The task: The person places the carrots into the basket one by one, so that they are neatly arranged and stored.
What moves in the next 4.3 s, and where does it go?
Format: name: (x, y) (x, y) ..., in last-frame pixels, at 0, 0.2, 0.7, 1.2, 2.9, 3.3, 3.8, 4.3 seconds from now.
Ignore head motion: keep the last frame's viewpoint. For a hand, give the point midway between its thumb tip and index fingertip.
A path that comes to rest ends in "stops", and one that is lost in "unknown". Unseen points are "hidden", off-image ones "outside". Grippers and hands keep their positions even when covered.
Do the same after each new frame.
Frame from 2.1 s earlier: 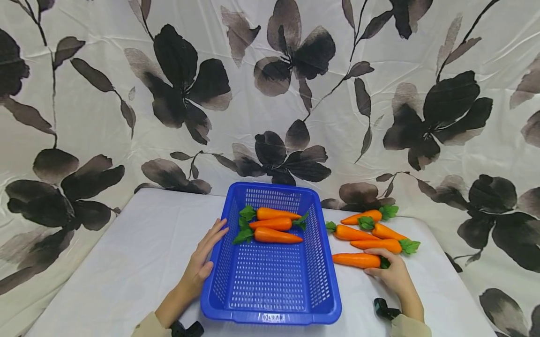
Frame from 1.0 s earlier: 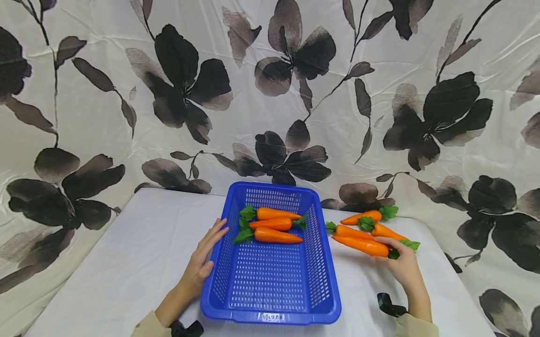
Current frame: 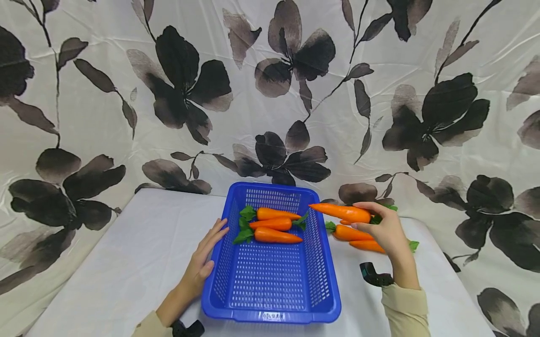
orange toy carrot with green leaves: (345, 213) (333, 207) (297, 206) (274, 225) hidden (271, 247) stops
right hand: (345, 213) (334, 208) (299, 206) (278, 223) unknown

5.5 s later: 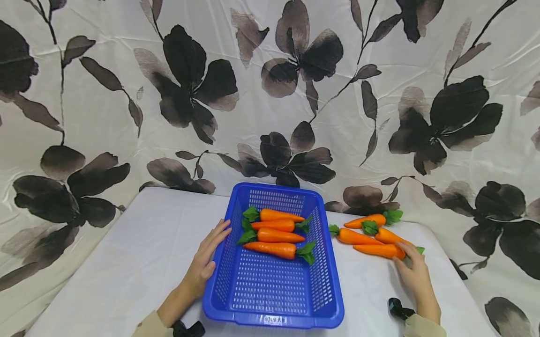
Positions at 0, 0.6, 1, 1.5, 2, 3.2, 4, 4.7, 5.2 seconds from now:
orange toy carrot with green leaves: (382, 250) (381, 257) (381, 256) (381, 257) (386, 248) (365, 205) (306, 202) (277, 239) (272, 263)
right hand: (386, 248) (382, 256) (383, 257) (384, 258) (388, 250) (369, 210) (312, 204) (283, 234) (277, 257)

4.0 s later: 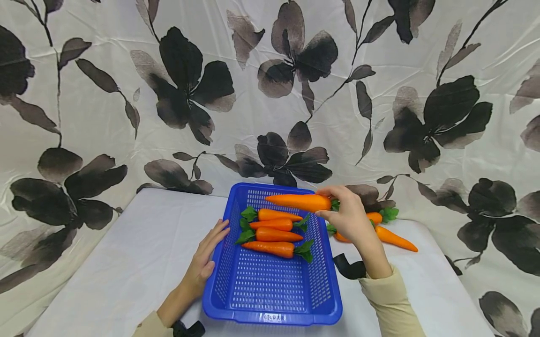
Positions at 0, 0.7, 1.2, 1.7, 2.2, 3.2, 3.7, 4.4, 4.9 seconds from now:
orange toy carrot with green leaves: (304, 201) (276, 238) (271, 262) (272, 270) (274, 276) stops
orange toy carrot with green leaves: (343, 237) (343, 237) (343, 237) (343, 237) (343, 237) (343, 237) (343, 237) (355, 238) (352, 241)
right hand: (310, 202) (281, 233) (275, 256) (277, 268) (279, 263) (338, 207) (369, 221) (362, 235) (358, 247)

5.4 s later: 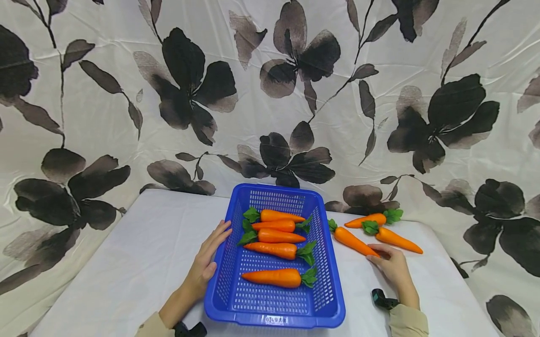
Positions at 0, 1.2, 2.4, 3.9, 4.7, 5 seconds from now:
orange toy carrot with green leaves: (354, 242) (364, 226) (304, 206) (269, 259) (272, 260) (274, 261)
right hand: (360, 250) (370, 234) (317, 212) (285, 259) (286, 256) (287, 252)

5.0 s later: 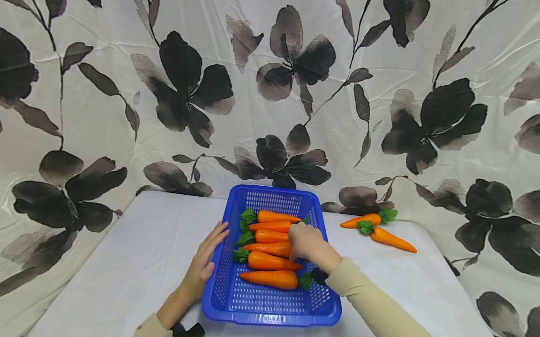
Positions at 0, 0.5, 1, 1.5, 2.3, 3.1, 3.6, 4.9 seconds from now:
orange toy carrot with green leaves: (391, 240) (391, 240) (391, 240) (391, 240) (390, 239) (389, 240) (393, 227) (320, 200)
right hand: (284, 253) (299, 233) (345, 211) (396, 215) (393, 240) (391, 247) (394, 235) (328, 209)

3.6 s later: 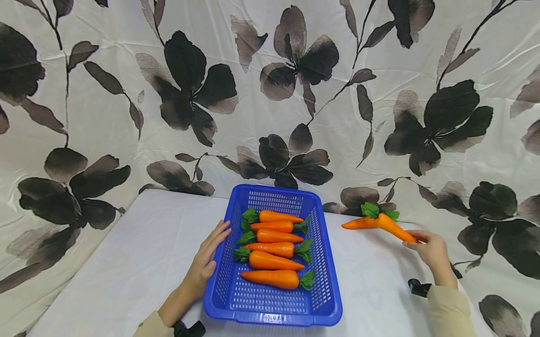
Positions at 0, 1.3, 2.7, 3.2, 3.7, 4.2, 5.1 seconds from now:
orange toy carrot with green leaves: (395, 228) (322, 200) (260, 285) (264, 287) stops
right hand: (396, 237) (330, 209) (271, 281) (274, 289) (275, 288) (275, 281) (318, 207)

